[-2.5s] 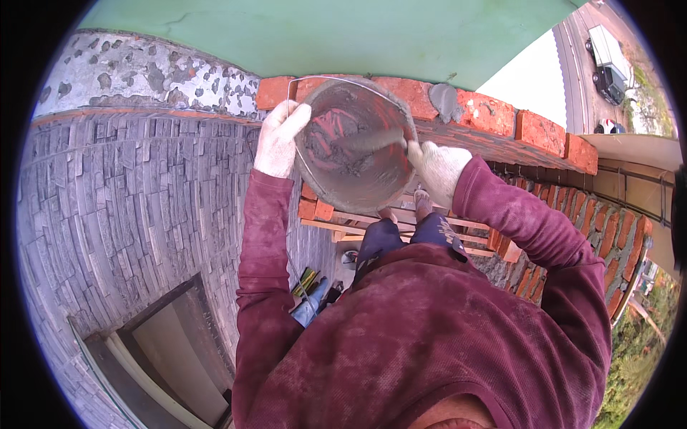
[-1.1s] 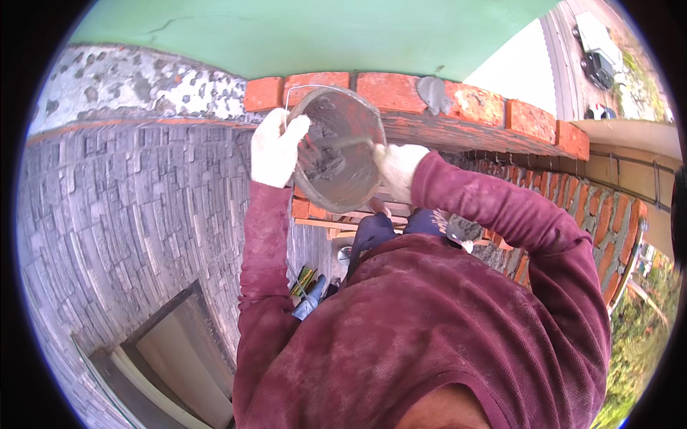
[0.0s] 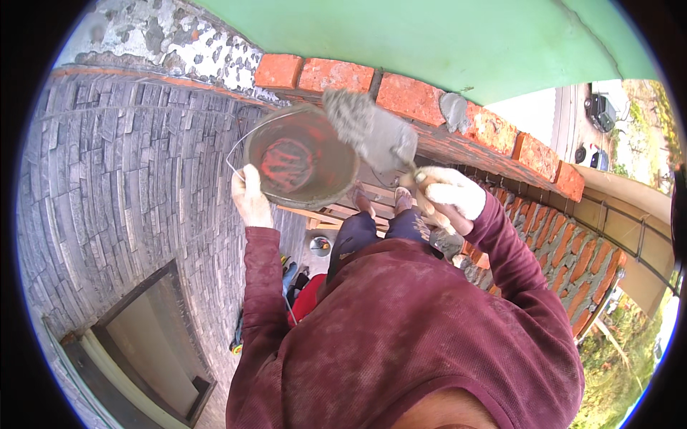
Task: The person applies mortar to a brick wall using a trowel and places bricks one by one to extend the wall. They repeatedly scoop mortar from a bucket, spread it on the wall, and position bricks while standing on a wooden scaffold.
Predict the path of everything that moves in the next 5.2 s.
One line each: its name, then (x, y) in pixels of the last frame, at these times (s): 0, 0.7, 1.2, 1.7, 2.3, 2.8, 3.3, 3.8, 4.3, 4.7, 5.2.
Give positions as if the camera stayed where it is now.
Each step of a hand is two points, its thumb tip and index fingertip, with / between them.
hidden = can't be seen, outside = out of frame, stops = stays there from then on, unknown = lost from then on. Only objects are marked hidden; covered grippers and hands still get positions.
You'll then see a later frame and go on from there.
nearly empty mortar-coated orange bucket: (299, 158) (278, 198) (276, 188) (274, 184) (289, 158) (314, 148) (315, 150) (310, 184) (288, 231) (304, 267) (345, 295)
steel trowel with wooden handle: (384, 139) (388, 107) (381, 94) (400, 120) (415, 143) (334, 162) (340, 126) (316, 204) (398, 91) (402, 86) (453, 140)
left hand: (246, 165)/(254, 169) (241, 196)/(248, 201) (244, 182)/(244, 188) (235, 181)/(238, 185) (247, 140)/(252, 142) (278, 113)/(277, 116) (277, 120)/(276, 123) (265, 174)/(267, 173) (266, 241)/(262, 239) (283, 283)/(278, 274) (337, 315)/(328, 306)
right hand: (428, 186)/(409, 184) (398, 125)/(384, 137) (378, 117)/(387, 124) (400, 135)/(386, 148) (424, 196)/(429, 183) (375, 197)/(374, 180) (376, 175)/(376, 152) (352, 217)/(346, 219) (415, 143)/(420, 119) (421, 109)/(424, 113) (477, 163)/(477, 173)

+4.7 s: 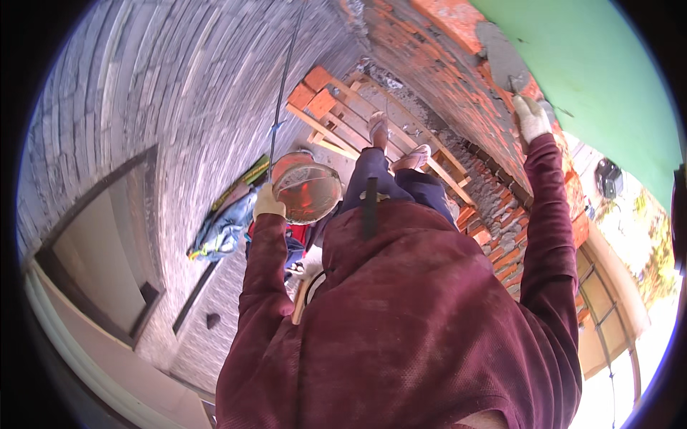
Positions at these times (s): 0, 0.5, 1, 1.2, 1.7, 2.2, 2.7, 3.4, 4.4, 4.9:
nearly empty mortar-coated orange bucket: (305, 189) (336, 231) (371, 241) (381, 247) (369, 238) hidden hidden hidden hidden hidden
steel trowel with wooden handle: (507, 64) (523, 139) (501, 179) (502, 179) (492, 175) (457, 235) (405, 243) (451, 246) (492, 204) (473, 207)
bucket full of mortar: (444, 215) (444, 215) (444, 215) (444, 215) (444, 215) (444, 215) (444, 215) (443, 214) (459, 208) (456, 207)
left hand: (275, 200)/(272, 189) (320, 249)/(312, 237) (370, 270)/(354, 248) (380, 271)/(362, 248) (361, 262)/(346, 249) (331, 149)/(326, 148) (380, 172)/(386, 155) (377, 169)/(380, 153) (377, 175)/(379, 162) (379, 172)/(379, 160)
right hand: (515, 96)/(510, 99) (535, 173)/(527, 180) (515, 203)/(512, 209) (515, 201)/(515, 206) (510, 198)/(509, 205) (440, 258)/(445, 254) (384, 252)/(384, 255) (443, 227)/(441, 227) (473, 214)/(473, 215) (459, 232)/(460, 230)

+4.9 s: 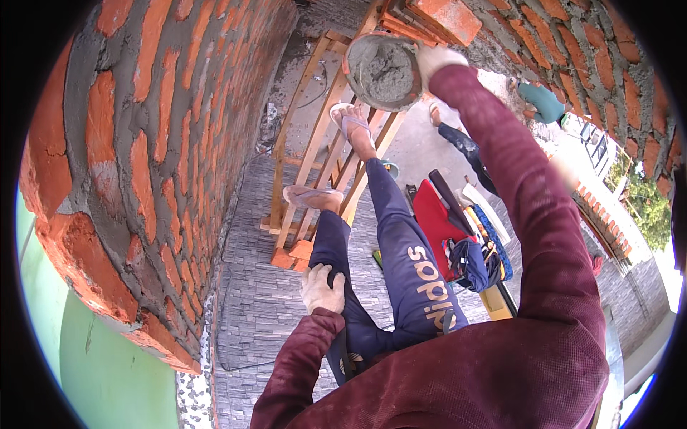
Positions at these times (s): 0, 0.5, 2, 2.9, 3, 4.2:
steel trowel with wooden handle: (368, 40) (389, 63) (380, 76) (405, 76) (408, 81) (428, 161)
left hand: (341, 276)/(329, 268) (338, 279)/(328, 271) (340, 279)/(330, 271) (332, 282)/(323, 273) (331, 282)/(322, 273) (382, 327)/(367, 319)
right hand: (431, 67)/(427, 56) (416, 85)/(415, 77) (398, 87)/(407, 92) (427, 117)/(424, 106) (432, 116)/(428, 104) (422, 194)/(423, 193)

